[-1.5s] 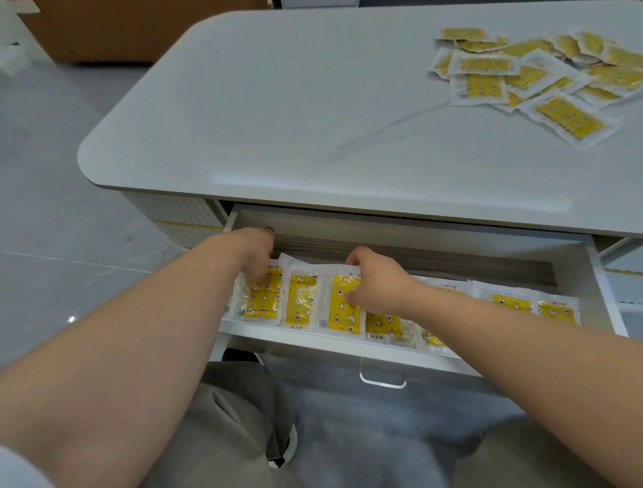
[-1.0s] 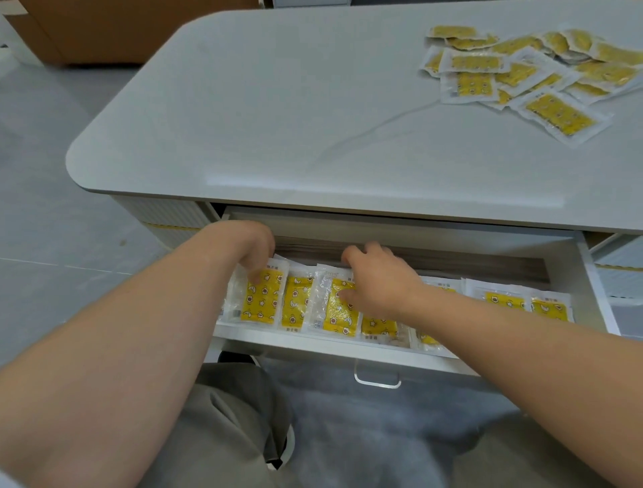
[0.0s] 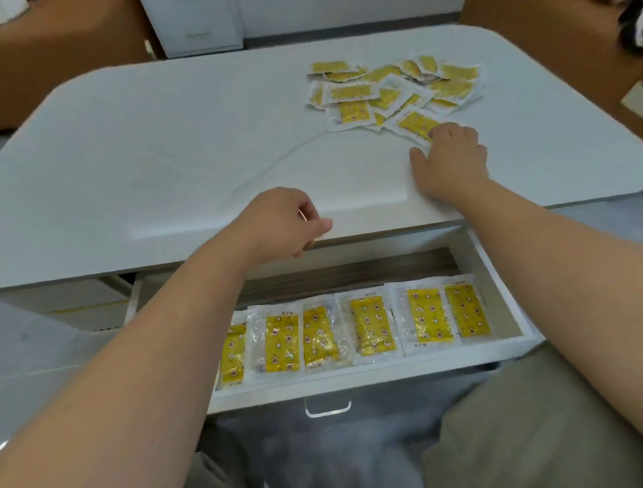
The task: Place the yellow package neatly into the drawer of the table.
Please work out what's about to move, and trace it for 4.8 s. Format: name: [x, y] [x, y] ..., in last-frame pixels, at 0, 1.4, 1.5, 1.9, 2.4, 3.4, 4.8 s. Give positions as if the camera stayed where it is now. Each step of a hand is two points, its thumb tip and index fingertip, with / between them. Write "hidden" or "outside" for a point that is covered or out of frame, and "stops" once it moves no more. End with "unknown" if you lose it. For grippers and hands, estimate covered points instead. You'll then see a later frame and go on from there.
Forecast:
yellow packet with white border: [353, 113] [330, 188] [328, 191] [330, 200] [310, 213] [165, 351] [168, 348]
yellow packet with white border: [421, 126] [411, 156] [409, 165] [401, 200] [363, 218] [262, 322] [212, 344]
left hand: [331, 219]/[317, 228] [349, 205]/[332, 216] [341, 207]/[325, 216] [337, 211]/[310, 172] [313, 213]/[303, 176] [153, 323]/[178, 310] [219, 325]/[224, 312]
right hand: [418, 148]/[437, 138] [405, 165]/[421, 150] [402, 179]/[418, 155] [393, 202]/[406, 157] [360, 195]/[361, 177] [277, 298]/[263, 279] [238, 309]/[247, 293]

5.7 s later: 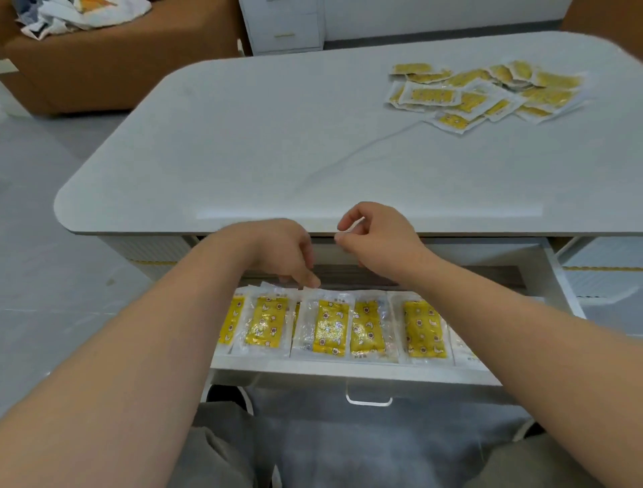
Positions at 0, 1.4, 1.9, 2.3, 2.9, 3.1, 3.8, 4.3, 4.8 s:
yellow packet with white border: [471, 102] [464, 114] [419, 171] [419, 160] [485, 170] [474, 177] [446, 197] [392, 277] [381, 313]
yellow packet with white border: [432, 96] [430, 114] [380, 182] [381, 182] [380, 183] [380, 183] [379, 172] [327, 281] [298, 317]
yellow packet with white border: [398, 94] [393, 108] [336, 181] [329, 185] hidden hidden hidden [341, 190] [341, 190]
yellow packet with white border: [453, 121] [450, 143] [414, 210] [414, 210] [428, 201] stops
left hand: [319, 285]/[309, 268] [429, 122]/[418, 113] [379, 199]/[366, 177] [374, 196]/[366, 179] [375, 193]/[361, 158] [373, 193]/[364, 156] [375, 163]/[364, 161] [321, 284]/[349, 247] [295, 312]/[301, 295]
right hand: [337, 233]/[340, 230] [457, 115]/[478, 113] [420, 176]/[434, 159] [421, 173]/[433, 136] [468, 185]/[485, 175] [459, 188]/[461, 182] [444, 192]/[440, 183] [398, 273]/[395, 248] [387, 304]/[370, 281]

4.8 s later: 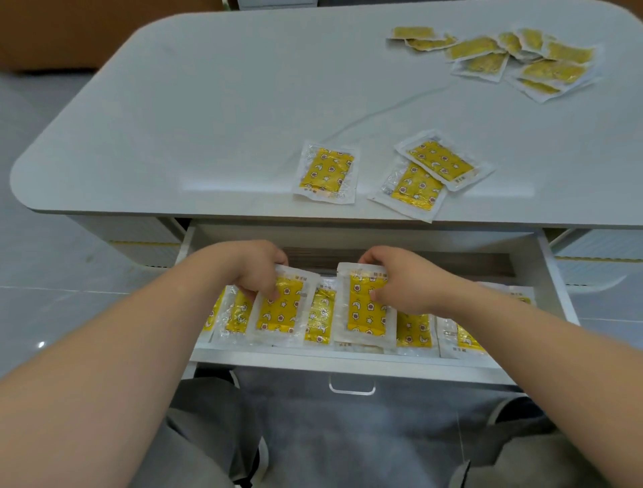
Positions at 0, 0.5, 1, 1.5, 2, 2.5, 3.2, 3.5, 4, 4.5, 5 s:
yellow packet with white border: [366, 304] [354, 314] stops
yellow packet with white border: [328, 171] [328, 171] [328, 171] [337, 170] [338, 169] [333, 183] [382, 183] [409, 239] [398, 313] [404, 318] [399, 318]
yellow packet with white border: [442, 161] [442, 161] [442, 161] [433, 148] [435, 156] [450, 167] [480, 165] [503, 168] [490, 262] [465, 315] [433, 324]
left hand: [277, 300]/[284, 282] [276, 304]/[266, 274] [327, 261]/[299, 255] [341, 177]/[330, 177] [357, 183]/[346, 174] [342, 201]/[318, 157] [377, 180]/[379, 118] [414, 225]/[428, 184] [399, 307]/[405, 273] [399, 313]/[391, 274] [410, 248]/[398, 246]
right hand: [372, 294]/[356, 269] [361, 303]/[343, 277] [357, 305]/[351, 261] [434, 180]/[414, 185] [437, 166]/[437, 149] [441, 178]/[471, 153] [476, 169]/[502, 142] [501, 165]/[523, 148] [488, 239]/[486, 221] [474, 300]/[462, 277] [441, 310]/[438, 284]

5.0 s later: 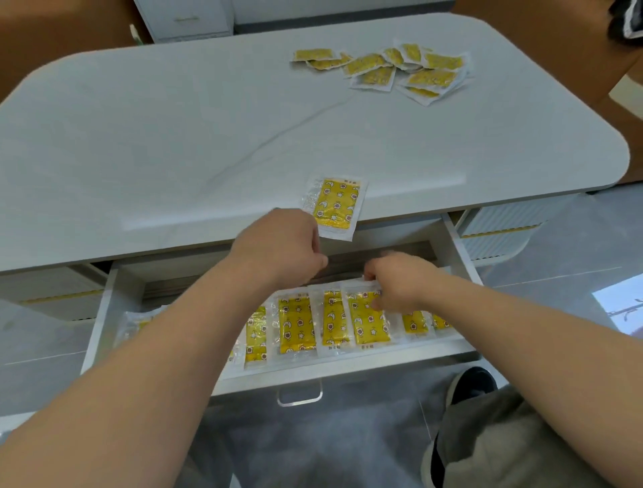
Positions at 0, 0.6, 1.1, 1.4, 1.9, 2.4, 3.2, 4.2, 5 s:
yellow packet with white border: [336, 203] [345, 207] [346, 203] [343, 204] [329, 213] [325, 214] [351, 288] [382, 292] [412, 303]
yellow packet with white border: [431, 78] [431, 78] [431, 77] [427, 96] [380, 178] [385, 196] [446, 295] [446, 308] [446, 308]
left hand: [325, 251]/[314, 252] [343, 197]/[346, 180] [343, 201]/[344, 174] [342, 206]/[342, 178] [329, 214]/[315, 196] [335, 223]/[312, 190] [359, 278]/[357, 270] [383, 290]/[378, 265] [379, 211]/[376, 212]
right hand: [372, 303]/[368, 279] [425, 147]/[415, 156] [399, 101]/[429, 84] [405, 125]/[420, 120] [379, 172]/[395, 149] [362, 194]/[394, 167] [444, 274]/[426, 264] [428, 278]/[395, 270] [415, 268]/[423, 266]

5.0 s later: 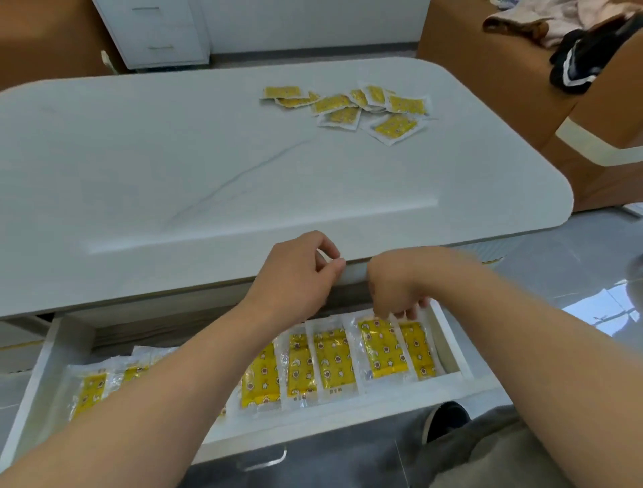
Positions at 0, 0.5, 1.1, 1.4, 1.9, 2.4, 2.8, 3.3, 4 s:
yellow packet with white border: [282, 93] [282, 93] [286, 93] [261, 118] [182, 190] [188, 226] [180, 246] [168, 279] [201, 374]
yellow packet with white border: [297, 101] [297, 101] [271, 129] [255, 147] [223, 182] [210, 213] stops
yellow packet with white border: [407, 105] [407, 105] hidden hidden hidden [301, 141] [298, 210] [249, 213] [209, 274]
yellow packet with white border: [394, 127] [394, 127] [394, 127] [360, 169] [318, 228] [307, 223] stops
yellow packet with white border: [332, 104] [332, 104] [328, 107] [307, 139] [259, 192] [254, 193] stops
yellow packet with white border: [343, 117] [343, 117] [342, 121] [326, 155] [290, 204] stops
yellow packet with white border: [377, 95] [377, 95] [355, 95] [340, 125] [290, 165] stops
yellow packet with white border: [360, 99] [360, 99] [340, 96] [326, 121] [268, 172] [264, 176] stops
yellow packet with white border: hidden hidden hidden [358, 111] [321, 146] stops
left hand: [341, 256]/[338, 257] [322, 140]/[304, 127] [342, 110]/[326, 99] [324, 141]/[305, 132] [269, 197]/[241, 177] [196, 220]/[182, 213] [197, 249]/[160, 243] [189, 258]/[160, 264] [207, 364]/[210, 336]
right hand: [379, 311]/[388, 309] [375, 116]/[395, 105] [352, 98]/[365, 88] [327, 127]/[339, 110] [283, 165]/[304, 154] [307, 133]/[326, 152] [342, 181]/[328, 209] [271, 217]/[267, 204] [237, 282]/[227, 263]

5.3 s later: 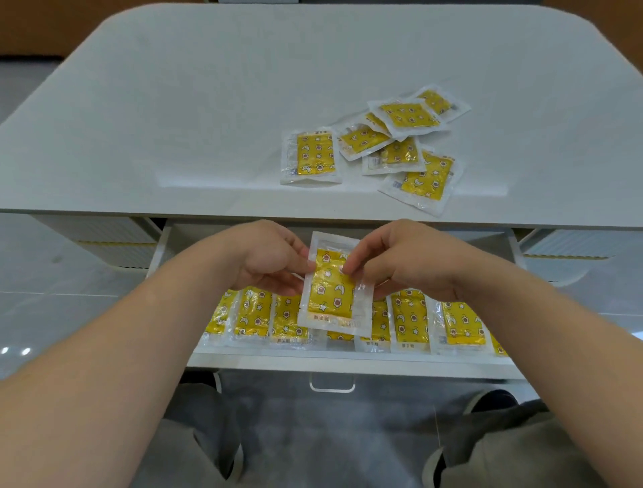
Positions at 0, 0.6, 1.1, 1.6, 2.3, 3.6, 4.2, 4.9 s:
yellow packet with white border: [314, 154] [314, 154] [314, 154] [315, 153] [328, 199] [346, 224] [243, 283] [261, 310]
yellow packet with white border: [334, 284] [337, 314] [341, 317] stops
yellow packet with white border: [427, 175] [427, 175] [427, 175] [425, 176] [434, 197] [448, 149] [331, 221] [303, 303]
left hand: [311, 272]/[310, 268] [322, 304]/[313, 307] [347, 249]/[326, 258] [344, 195]/[325, 167] [321, 186]/[312, 186] [352, 217]/[338, 202] [250, 264]/[250, 255] [264, 302]/[258, 274]
right hand: [364, 282]/[347, 276] [350, 306]/[343, 301] [375, 236]/[378, 245] [428, 173]/[428, 177] [431, 196]/[461, 215] [462, 139]/[473, 148] [326, 230]/[332, 199] [315, 298]/[298, 258]

